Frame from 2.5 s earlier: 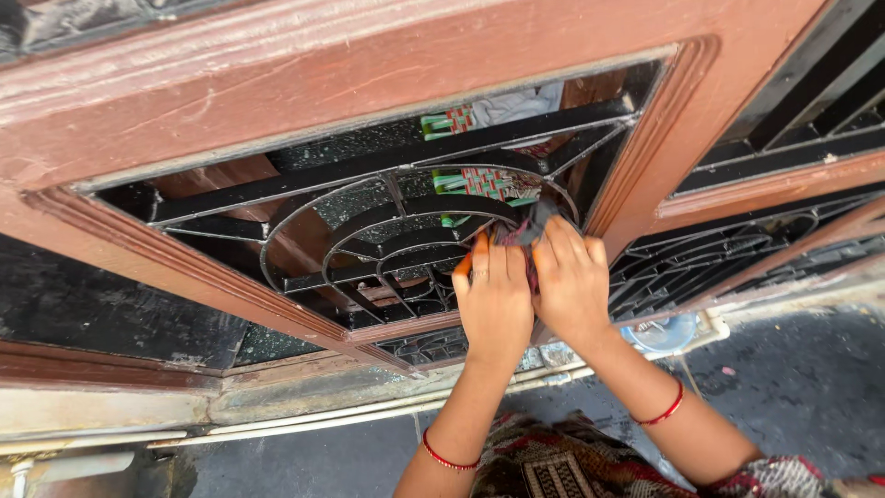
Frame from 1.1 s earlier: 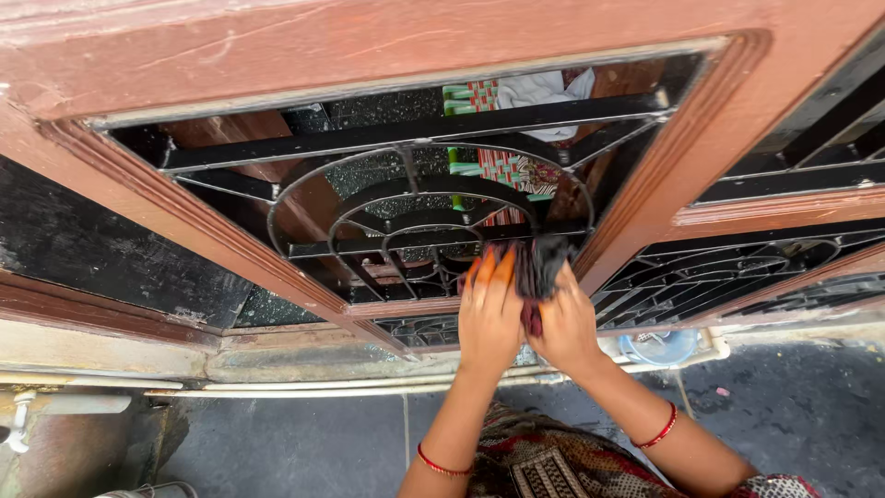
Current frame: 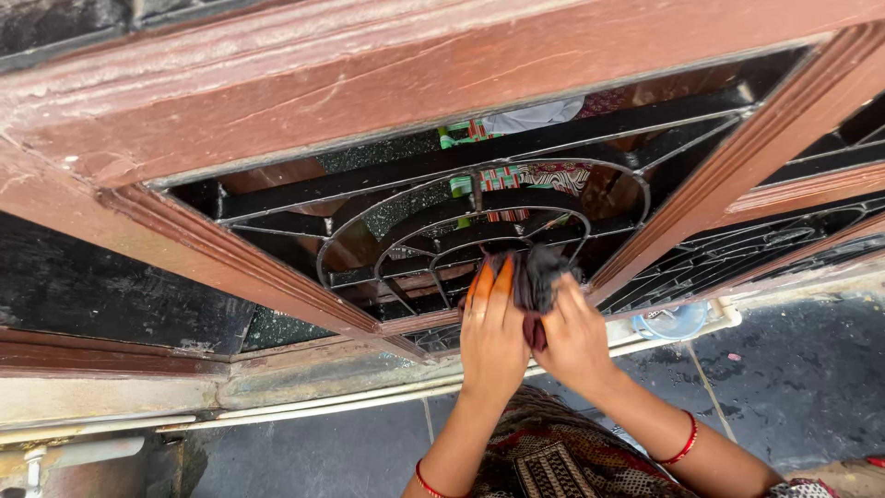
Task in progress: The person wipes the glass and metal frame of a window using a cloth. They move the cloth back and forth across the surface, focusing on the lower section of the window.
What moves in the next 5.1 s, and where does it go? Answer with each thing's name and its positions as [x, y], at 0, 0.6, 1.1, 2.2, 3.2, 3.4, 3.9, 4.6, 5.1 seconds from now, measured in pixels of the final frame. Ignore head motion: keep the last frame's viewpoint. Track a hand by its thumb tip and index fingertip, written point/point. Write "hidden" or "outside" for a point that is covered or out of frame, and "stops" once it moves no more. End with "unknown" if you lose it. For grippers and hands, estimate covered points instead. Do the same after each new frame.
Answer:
maroon and dark grey cloth: [535, 284] [487, 257] [480, 279] [399, 286] [401, 254] [416, 247] [503, 272] [506, 276] [614, 238]
left hand: [529, 311]/[517, 278] [482, 285]/[477, 278] [469, 314]/[464, 285] [391, 313]/[376, 286] [434, 286]/[410, 263] [452, 279]/[421, 249] [505, 298]/[490, 273] [475, 309]/[461, 280] [571, 260]/[561, 222]
right hand: [530, 327]/[534, 301] [502, 294]/[503, 279] [483, 332]/[475, 298] [412, 326]/[415, 306] [413, 282]/[398, 253] [433, 282]/[421, 246] [512, 288]/[512, 251] [541, 309]/[530, 254] [619, 243]/[645, 227]

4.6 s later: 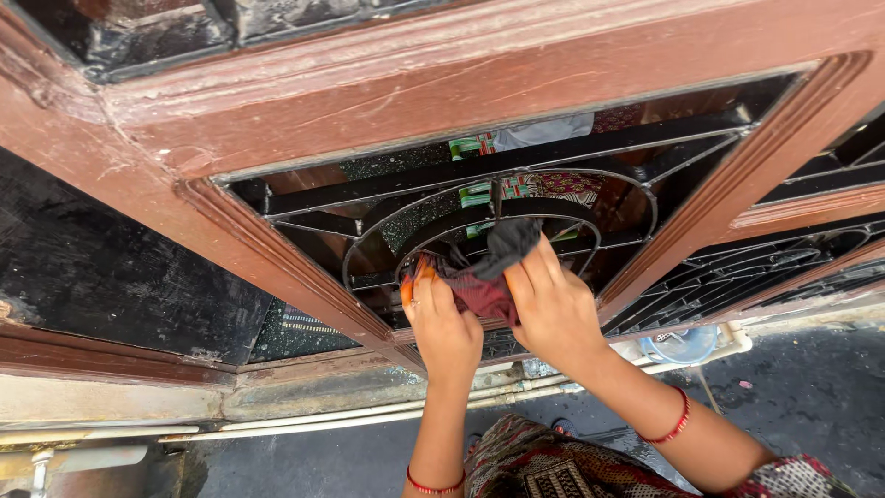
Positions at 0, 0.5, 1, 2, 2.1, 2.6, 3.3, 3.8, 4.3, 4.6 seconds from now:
maroon and dark grey cloth: [487, 274] [585, 239] [596, 236] [559, 291] [555, 298] [580, 297] [571, 296] [561, 295] [529, 306] [531, 305]
left hand: [459, 305]/[445, 277] [547, 259]/[537, 224] [575, 272]/[565, 238] [545, 314]/[551, 296] [545, 318]/[551, 301] [566, 317]/[561, 296] [570, 321]/[553, 292] [560, 324]/[551, 301] [530, 331]/[525, 305] [528, 328]/[527, 307]
right hand: [518, 305]/[507, 252] [591, 245]/[611, 228] [589, 278]/[597, 217] [563, 307]/[563, 291] [564, 322]/[561, 299] [593, 298]/[608, 291] [573, 317]/[592, 277] [574, 312]/[581, 283] [538, 322]/[548, 290] [538, 316]/[545, 294]

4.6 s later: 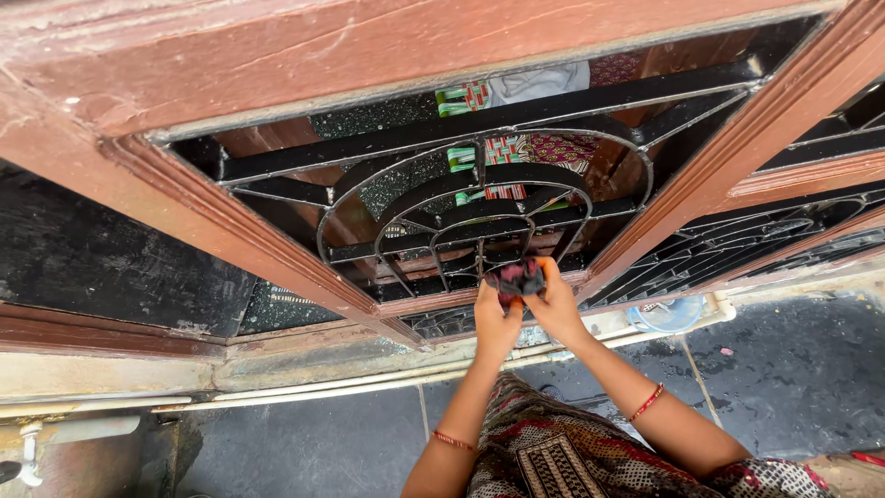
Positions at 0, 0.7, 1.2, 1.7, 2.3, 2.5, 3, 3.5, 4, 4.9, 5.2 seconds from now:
maroon and dark grey cloth: [516, 279] [479, 308] [479, 303] [450, 297] [454, 323] [420, 305] [415, 302] [426, 300] [400, 290] [456, 269] [460, 289]
left hand: [513, 302]/[512, 281] [480, 332]/[468, 294] [469, 333]/[462, 290] [462, 317]/[445, 283] [433, 353]/[429, 320] [407, 333]/[392, 298] [419, 320]/[409, 291] [419, 331]/[412, 306] [384, 316]/[373, 280] [440, 307]/[435, 263] [456, 310]/[440, 277]
right hand: [522, 290]/[529, 267] [486, 340]/[488, 299] [479, 327]/[482, 300] [450, 329]/[458, 288] [464, 350]/[456, 320] [434, 334]/[430, 293] [428, 326]/[417, 283] [442, 329]/[430, 297] [407, 310]/[411, 279] [460, 303]/[464, 286] [467, 323]/[460, 302]

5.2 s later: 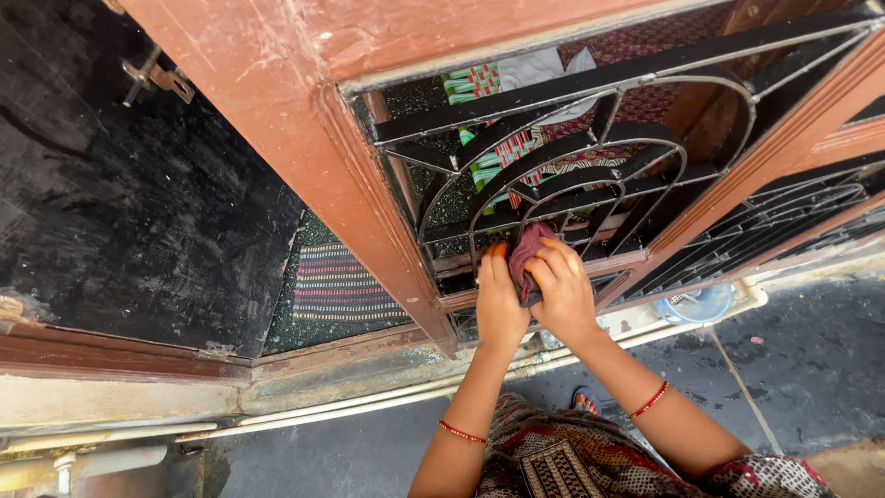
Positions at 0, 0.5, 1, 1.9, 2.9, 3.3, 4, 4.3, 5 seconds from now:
maroon and dark grey cloth: [526, 259] [516, 271] [568, 252] [598, 265] [645, 232] [626, 254] [694, 172] [691, 178] [646, 188]
left hand: [522, 280]/[505, 248] [515, 287]/[494, 268] [554, 277]/[545, 236] [583, 282]/[575, 254] [641, 246]/[626, 222] [624, 276]/[618, 248] [690, 215]/[675, 165] [671, 222]/[675, 169] [654, 200]/[636, 154]
right hand: [534, 292]/[529, 270] [525, 301]/[519, 284] [565, 275]/[578, 249] [594, 281]/[610, 254] [649, 245]/[665, 215] [642, 270]/[639, 244] [707, 208]/[704, 153] [694, 216]/[704, 166] [639, 235]/[638, 182]

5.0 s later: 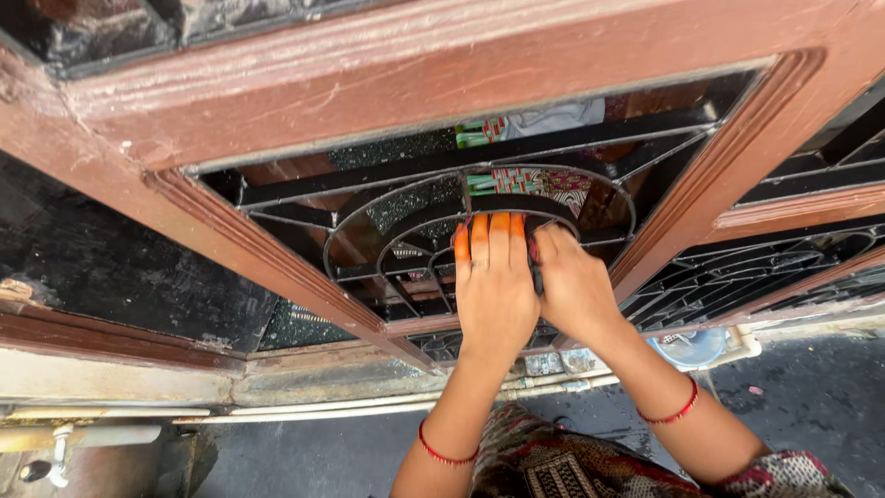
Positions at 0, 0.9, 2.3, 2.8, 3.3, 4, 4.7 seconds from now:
maroon and dark grey cloth: [532, 245] [468, 248] [394, 242] [470, 294] [461, 309] [455, 322] [452, 314]
left hand: [526, 260]/[513, 216] [476, 271]/[454, 230] [427, 267]/[371, 248] [457, 317]/[449, 296] [441, 330]/[446, 301] [444, 334]/[441, 314] [439, 333]/[435, 311]
right hand: [536, 286]/[536, 236] [487, 279]/[476, 235] [412, 284]/[395, 262] [471, 322]/[467, 316] [456, 319]/[468, 303] [466, 338]/[445, 318] [456, 341]/[450, 316]

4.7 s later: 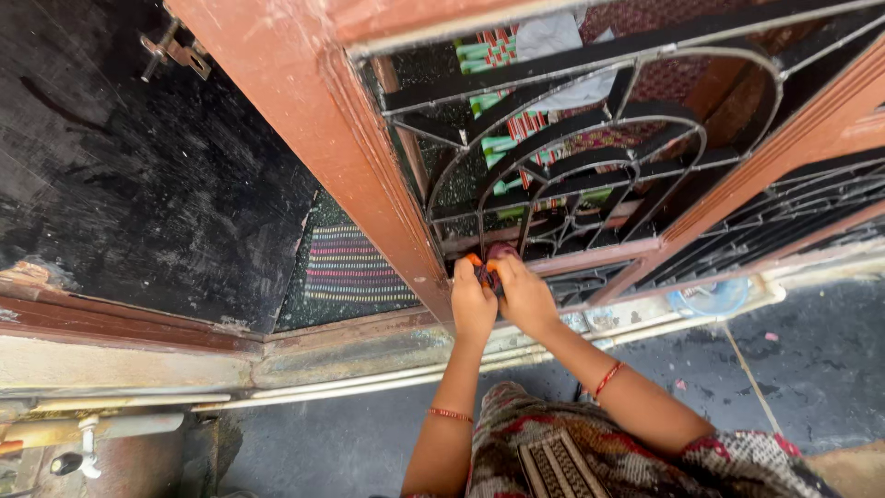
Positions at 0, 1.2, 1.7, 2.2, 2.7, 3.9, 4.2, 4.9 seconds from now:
maroon and dark grey cloth: [494, 266] [536, 260] [579, 235] [556, 244] [548, 265] [584, 250] [592, 264] [618, 258]
left hand: [480, 287]/[475, 264] [523, 285]/[522, 266] [571, 250]/[563, 242] [537, 273]/[542, 253] [534, 287]/[535, 272] [579, 275]/[591, 262] [581, 292]/[582, 273] [608, 288]/[612, 262]
right hand: [501, 294]/[493, 267] [549, 287]/[546, 276] [586, 246]/[605, 224] [562, 271]/[556, 248] [562, 292]/[549, 275] [585, 277]/[589, 251] [607, 290]/[604, 263] [634, 287]/[629, 248]

